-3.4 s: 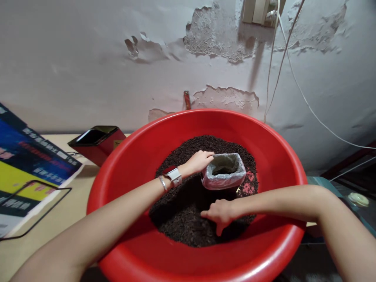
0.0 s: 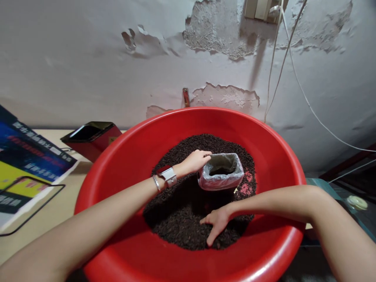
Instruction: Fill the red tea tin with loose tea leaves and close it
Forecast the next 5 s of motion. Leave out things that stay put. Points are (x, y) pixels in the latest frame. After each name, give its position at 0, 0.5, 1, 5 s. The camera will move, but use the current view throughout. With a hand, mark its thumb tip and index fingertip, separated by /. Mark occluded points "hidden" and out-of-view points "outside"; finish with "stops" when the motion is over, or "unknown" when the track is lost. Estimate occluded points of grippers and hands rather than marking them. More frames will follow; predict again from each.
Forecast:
handful of dark loose tea leaves: hidden (193, 205) (210, 156) (201, 163)
right hand: (210, 251)/(199, 222) (188, 228)/(183, 205) (206, 167)/(204, 156) (192, 177)/(190, 170)

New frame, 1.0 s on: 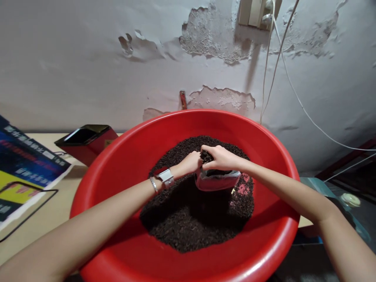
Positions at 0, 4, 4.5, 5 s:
handful of dark loose tea leaves: (206, 157) (198, 164) hidden hidden
right hand: (202, 167)/(201, 157) (189, 178)/(187, 170) unknown

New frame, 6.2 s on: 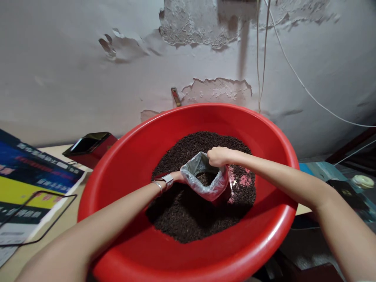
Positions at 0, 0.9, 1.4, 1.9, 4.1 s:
right hand: (211, 162)/(211, 161) (203, 162)/(195, 148) (201, 161)/(198, 153) stops

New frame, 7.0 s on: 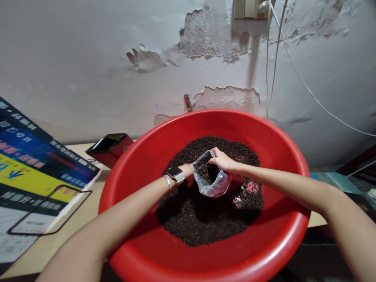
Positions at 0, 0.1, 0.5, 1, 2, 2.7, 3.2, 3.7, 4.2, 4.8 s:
handful of dark loose tea leaves: hidden hidden (203, 150) (202, 159) hidden hidden (187, 144) (199, 151) (203, 155) hidden
right hand: (210, 162)/(209, 155) (210, 162)/(209, 155) (209, 162)/(209, 155) (209, 162)/(209, 157) (206, 163)/(206, 156) (206, 163)/(206, 156) (208, 162)/(207, 156) (209, 162)/(208, 156) (209, 162)/(209, 155) (219, 154)/(218, 154)

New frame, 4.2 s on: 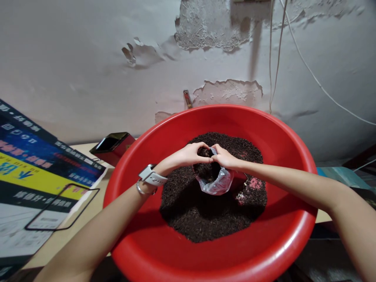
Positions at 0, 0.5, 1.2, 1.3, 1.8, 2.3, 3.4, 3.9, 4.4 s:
red tea tin with plastic liner: (217, 173) (223, 168) stops
left hand: (213, 160)/(211, 151) (201, 138)/(198, 142) (199, 148)/(197, 148) (200, 156)/(198, 151) (203, 187)/(201, 166) (205, 156)/(203, 149) (202, 149)/(200, 146) unknown
right hand: (211, 159)/(210, 152) (220, 151)/(220, 151) (230, 149)/(228, 151) (229, 150)/(228, 153) (227, 150)/(226, 151) stops

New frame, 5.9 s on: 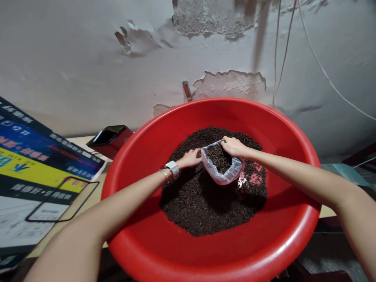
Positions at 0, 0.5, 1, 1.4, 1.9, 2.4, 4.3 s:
handful of dark loose tea leaves: (199, 154) (201, 149) (204, 141) (207, 133) hidden hidden hidden
right hand: (222, 142)/(223, 144) (221, 142)/(223, 144) (222, 142)/(223, 144) (222, 142)/(223, 144) (224, 145)/(222, 143) (227, 133)/(222, 133) (223, 142)/(221, 142)

